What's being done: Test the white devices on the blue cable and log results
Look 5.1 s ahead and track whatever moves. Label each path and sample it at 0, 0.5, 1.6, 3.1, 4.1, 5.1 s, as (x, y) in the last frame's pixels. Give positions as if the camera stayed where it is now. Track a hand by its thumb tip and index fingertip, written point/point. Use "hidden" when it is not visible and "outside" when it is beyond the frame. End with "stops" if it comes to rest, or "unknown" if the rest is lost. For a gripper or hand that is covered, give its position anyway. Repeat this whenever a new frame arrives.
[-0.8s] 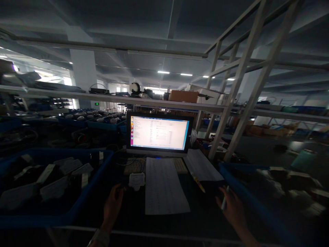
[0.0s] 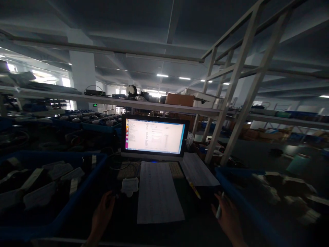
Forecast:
white pen: (220, 206) (220, 206) (220, 206) (220, 205) (204, 201) hidden
blue cable: (111, 168) (111, 167) (111, 168) (111, 168) (111, 168) (124, 165)
left hand: (112, 197)/(112, 194) (112, 198)/(112, 193) (111, 198)/(111, 194) (112, 198)/(111, 194) (111, 198)/(112, 193) (128, 206)/(119, 190)
right hand: (213, 203)/(213, 194) (213, 203)/(214, 195) (213, 203)/(214, 195) (213, 203)/(214, 195) (197, 199)/(197, 189) unknown

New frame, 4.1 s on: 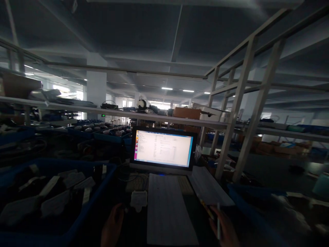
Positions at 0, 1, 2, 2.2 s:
white pen: (218, 222) hidden (191, 201) (191, 202)
paper log sheet: (169, 209) hidden (168, 233) (168, 233)
blue cable: (120, 179) (133, 177) stops
left hand: (120, 211)/(121, 207) (136, 223)/(126, 204) (140, 227)/(128, 203) (139, 228)/(128, 203)

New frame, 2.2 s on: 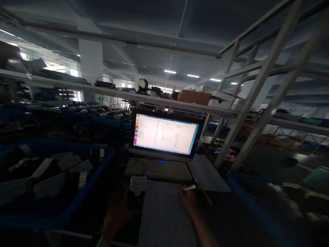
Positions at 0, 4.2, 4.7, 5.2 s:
white pen: (190, 188) hidden hidden (155, 192)

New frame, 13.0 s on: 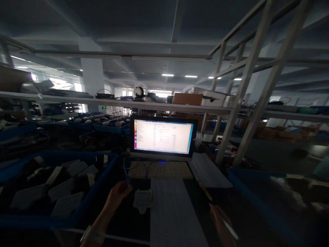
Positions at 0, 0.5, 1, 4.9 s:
blue cable: (125, 163) (139, 160) (140, 163) hidden
left hand: (133, 186)/(130, 185) (138, 193)/(138, 188) (138, 197)/(138, 191) unknown

